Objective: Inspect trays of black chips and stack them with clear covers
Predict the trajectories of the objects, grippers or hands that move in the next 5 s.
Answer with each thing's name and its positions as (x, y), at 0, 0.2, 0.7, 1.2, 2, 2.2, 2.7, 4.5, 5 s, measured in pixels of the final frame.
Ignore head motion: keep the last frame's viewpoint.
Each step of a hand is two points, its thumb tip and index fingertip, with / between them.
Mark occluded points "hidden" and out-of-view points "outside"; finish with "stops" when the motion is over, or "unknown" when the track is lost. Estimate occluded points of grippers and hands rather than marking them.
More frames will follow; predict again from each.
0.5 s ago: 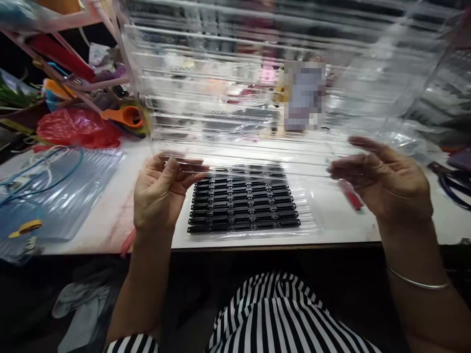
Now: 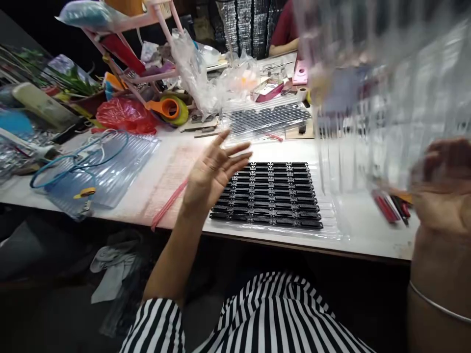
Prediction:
clear ribbed plastic cover: (390, 88) (377, 91) (314, 108) (270, 194) (268, 195) (268, 198) (267, 197) (269, 209) (271, 203)
clear tray of black chips: (271, 195) (271, 195) (271, 195) (271, 195) (271, 195) (271, 195) (271, 195) (271, 212) (269, 200)
left hand: (229, 151)/(237, 135) (318, 210)/(307, 173) (235, 170)/(234, 165) (213, 193)/(211, 188) (247, 188)/(238, 169) (233, 197)/(233, 179) (230, 199)/(227, 180) (194, 194)/(200, 182) (221, 175)/(216, 181)
right hand: outside (371, 189)/(379, 170) (381, 170)/(373, 167) (340, 216)/(338, 202) (276, 190)/(277, 165) (288, 188)/(285, 172) (294, 190)/(291, 174) (372, 209)/(359, 200) (322, 182)/(336, 197)

